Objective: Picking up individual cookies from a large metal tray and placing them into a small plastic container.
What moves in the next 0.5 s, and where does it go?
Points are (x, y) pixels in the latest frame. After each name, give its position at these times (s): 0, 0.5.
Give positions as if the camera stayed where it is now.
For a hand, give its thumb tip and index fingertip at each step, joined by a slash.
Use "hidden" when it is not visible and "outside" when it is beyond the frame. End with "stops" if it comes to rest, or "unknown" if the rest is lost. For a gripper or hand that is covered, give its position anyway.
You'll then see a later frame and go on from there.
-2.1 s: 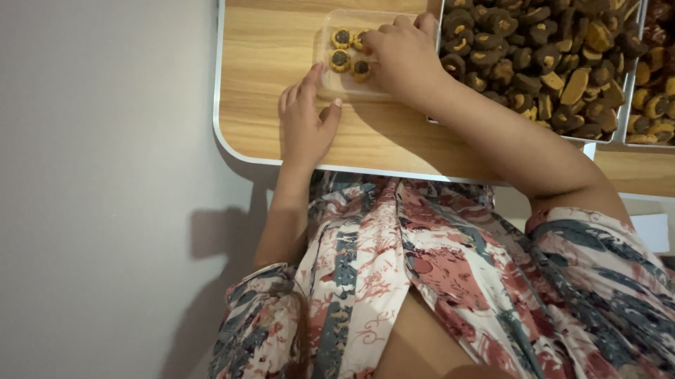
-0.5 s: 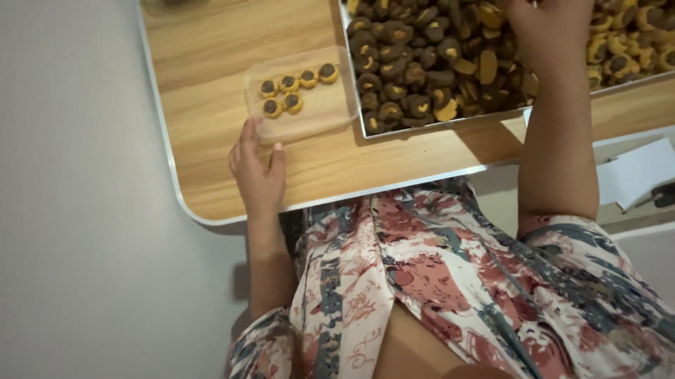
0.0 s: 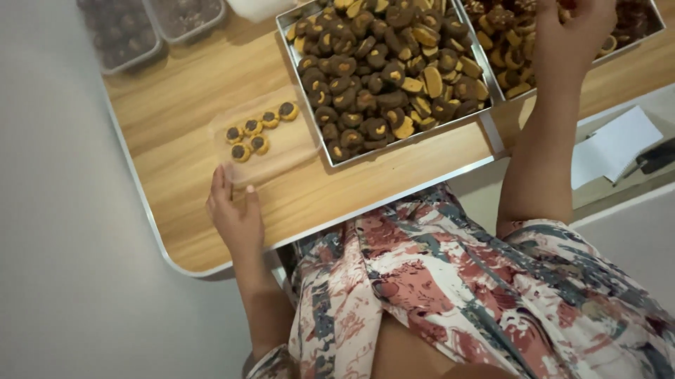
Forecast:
right hand: outside (570, 14)/(582, 8)

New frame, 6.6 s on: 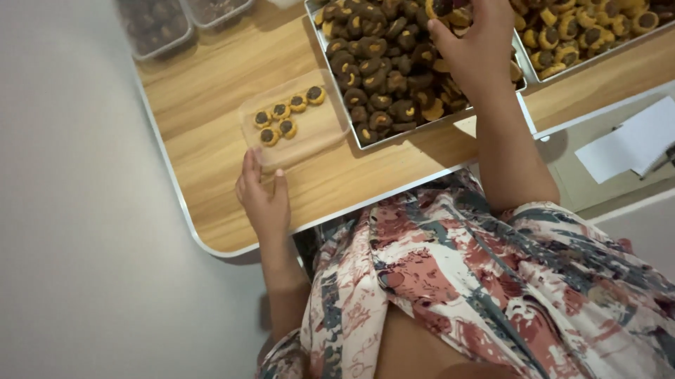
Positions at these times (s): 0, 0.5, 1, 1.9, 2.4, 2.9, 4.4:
round yellow cookie with chocolate center: (439, 7) (381, 33) (352, 55) (336, 94) (335, 103) (335, 109) (298, 136)
right hand: (430, 19)/outside (381, 42)/(390, 19) (356, 64)/(354, 32) (344, 104)/(336, 73) (344, 112)/(337, 83) (342, 115)/(337, 87) (314, 129)/(301, 121)

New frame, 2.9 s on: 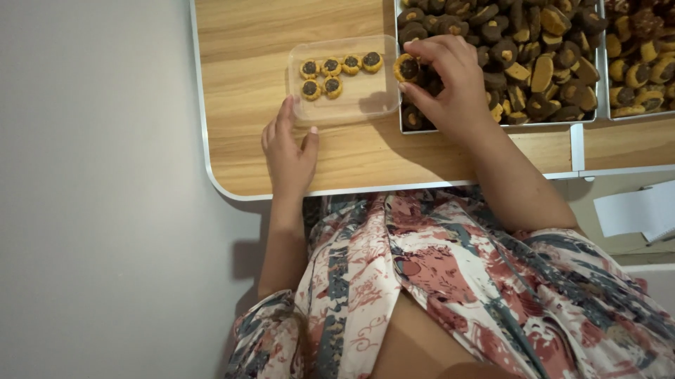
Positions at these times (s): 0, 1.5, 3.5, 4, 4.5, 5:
round yellow cookie with chocolate center: (407, 68) (343, 93) (377, 94) stops
left hand: (312, 129)/(290, 98) (310, 127)/(287, 98) (316, 136)/(290, 100) (313, 138)/(287, 104) stops
right hand: (400, 83)/(407, 49) (359, 90)/(349, 78) outside unknown

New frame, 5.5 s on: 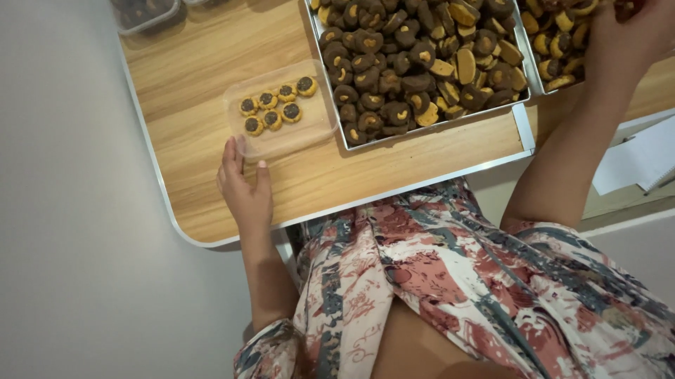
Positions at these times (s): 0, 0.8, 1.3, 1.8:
right hand: outside outside/(628, 12) outside outside/(630, 1)

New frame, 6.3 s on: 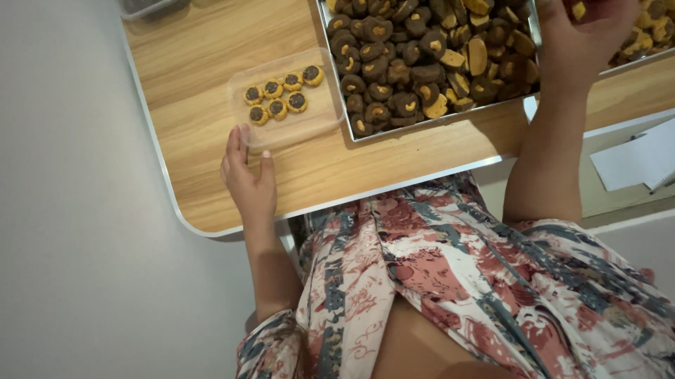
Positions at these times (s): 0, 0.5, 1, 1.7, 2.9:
round yellow cookie with chocolate center: hidden hidden (463, 3) (418, 15) (329, 87)

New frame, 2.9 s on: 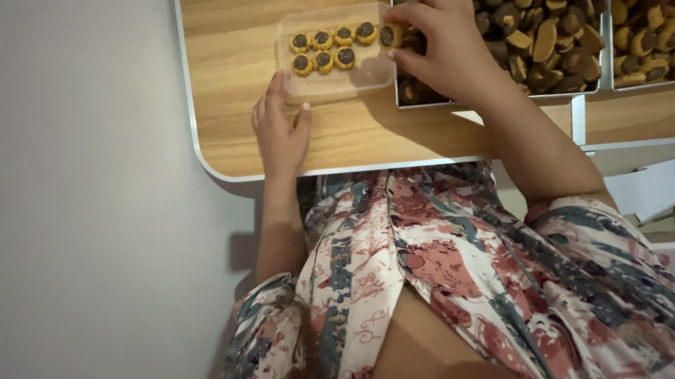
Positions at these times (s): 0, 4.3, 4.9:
round yellow cookie with chocolate center: (390, 36) (377, 57) (377, 57)
left hand: (305, 106)/(279, 73) (298, 106)/(267, 69) (265, 152)/(266, 159)

